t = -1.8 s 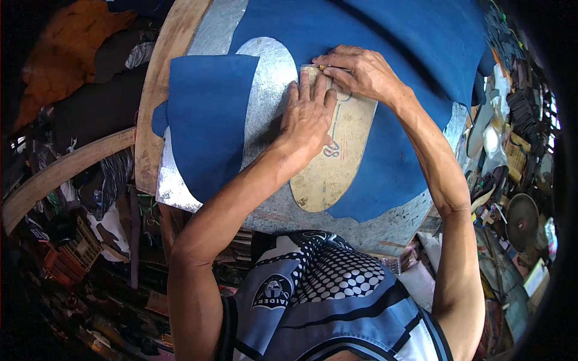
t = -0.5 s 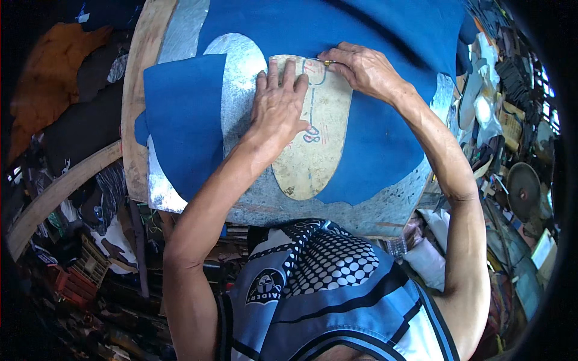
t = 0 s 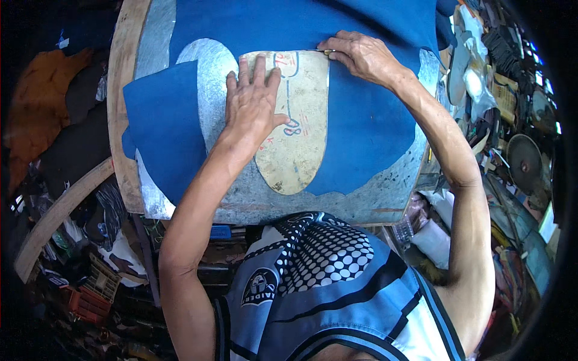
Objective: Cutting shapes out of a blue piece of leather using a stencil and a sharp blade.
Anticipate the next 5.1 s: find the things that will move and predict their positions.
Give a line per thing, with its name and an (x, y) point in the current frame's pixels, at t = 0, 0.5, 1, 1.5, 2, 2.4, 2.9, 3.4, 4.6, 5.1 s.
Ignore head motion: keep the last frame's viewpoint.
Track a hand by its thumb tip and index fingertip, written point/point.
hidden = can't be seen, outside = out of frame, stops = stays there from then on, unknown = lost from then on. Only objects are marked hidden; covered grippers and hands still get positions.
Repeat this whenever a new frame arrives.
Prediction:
metal cutting knife: (334, 53) (342, 61) (348, 64) (329, 71) (328, 88) (326, 126) (320, 173) (295, 195) (311, 161) (321, 156)
left hand: (283, 118)/(276, 68) (280, 119)/(273, 70) (278, 119)/(271, 70) (285, 132)/(302, 86) unknown
right hand: (331, 54)/(322, 47) (345, 62)/(336, 52) (349, 65)/(343, 54) (332, 75)/(335, 63) (331, 91)/(334, 78) (329, 131)/(333, 117) (321, 177)/(329, 165) (297, 200)/(308, 192) (314, 164)/(319, 158) (316, 145)/(317, 142)

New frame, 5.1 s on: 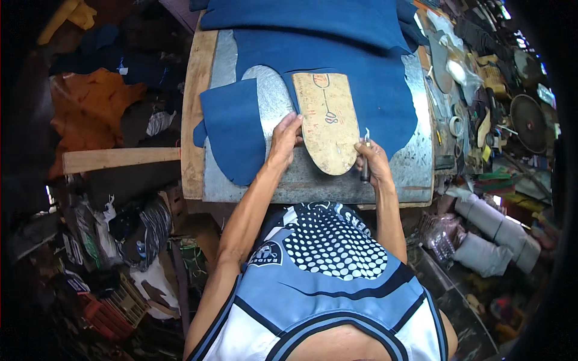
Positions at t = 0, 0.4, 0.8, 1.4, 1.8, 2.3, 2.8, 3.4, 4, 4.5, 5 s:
tan cardboard stencil: (326, 121) (376, 116) (376, 113) (388, 116) (392, 113) stops
metal cutting knife: (366, 158) (391, 167) (389, 165) (397, 169) (413, 149) (446, 129) (443, 136) stops
blue leather cutout: (233, 128) (233, 128) (233, 128) hidden hidden hidden (332, 92) (327, 99) (323, 105) stops
blue leather cutout: hidden (313, 114) (261, 122) (240, 122) (240, 122) (241, 120) (346, 110) (332, 114) (350, 113) (347, 110) (330, 116)
white marking pen: hidden hidden hidden hidden hidden hidden (431, 67) (443, 69) (362, 149) (350, 138) (377, 135)
left hand: (302, 119)/(292, 114) (297, 132)/(286, 113) (242, 145)/(234, 125) (216, 131)/(204, 126) (206, 114)/(207, 119) (212, 117)/(203, 103) (318, 96)/(308, 81) (302, 115)/(285, 105) (316, 130)/(302, 126) (327, 117)/(311, 118) (301, 118)/(290, 125)
right hand: (358, 143)/(360, 141) (390, 148)/(392, 148) (392, 142)/(393, 144) (400, 143)/(399, 147) (406, 144)/(415, 136) (431, 129)/(436, 121) (430, 74)/(430, 77) (424, 61)/(425, 65) (355, 143)/(351, 139) (344, 135)/(344, 134) (366, 131)/(362, 126)

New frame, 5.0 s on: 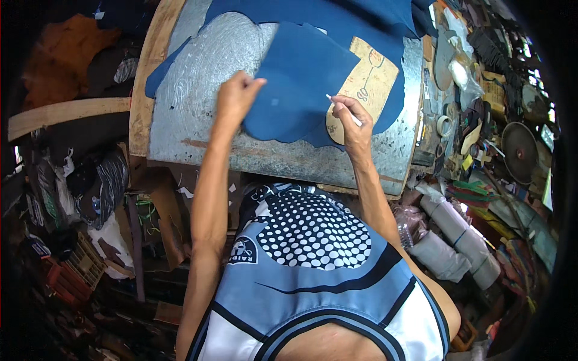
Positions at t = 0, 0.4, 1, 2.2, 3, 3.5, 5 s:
blue leather cutout: (294, 83) (240, 88) (234, 70) (307, 83) (312, 84) (312, 84) (341, 49)
white marking pen: (346, 111) (311, 107) (329, 104) (359, 81) (360, 87) (319, 106) (358, 114)
left hand: (260, 82)/(245, 90) (200, 92)/(193, 98) (248, 88)/(251, 64) (286, 145)/(276, 125) (291, 144)/(280, 126) (312, 59)/(290, 51) (330, 40)/(322, 20)
right hand: (333, 105)/(329, 99) (304, 104)/(302, 102) (342, 81)/(325, 92) (347, 73)/(347, 79) (378, 74)/(355, 78) (312, 102)/(309, 100) (354, 104)/(347, 96)

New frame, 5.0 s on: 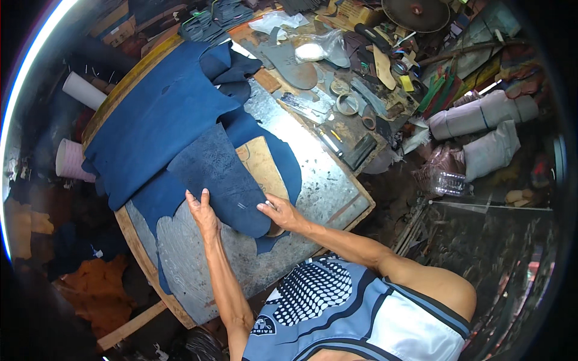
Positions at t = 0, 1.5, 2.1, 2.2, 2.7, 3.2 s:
blue leather cutout: (221, 180) (273, 52) stops
white marking pen: (270, 205) (304, 86) (321, 95) stops
left hand: (207, 188)/(195, 179) (286, 147)/(276, 133) (287, 147)/(276, 135) (291, 147)/(280, 136) (329, 202)/(323, 183) (284, 230)/(257, 212)
right hand: (260, 204)/(259, 197) (307, 89)/(305, 86) (305, 114)/(304, 111) (298, 149)/(299, 148) (324, 189)/(299, 187) (285, 197)/(293, 181)

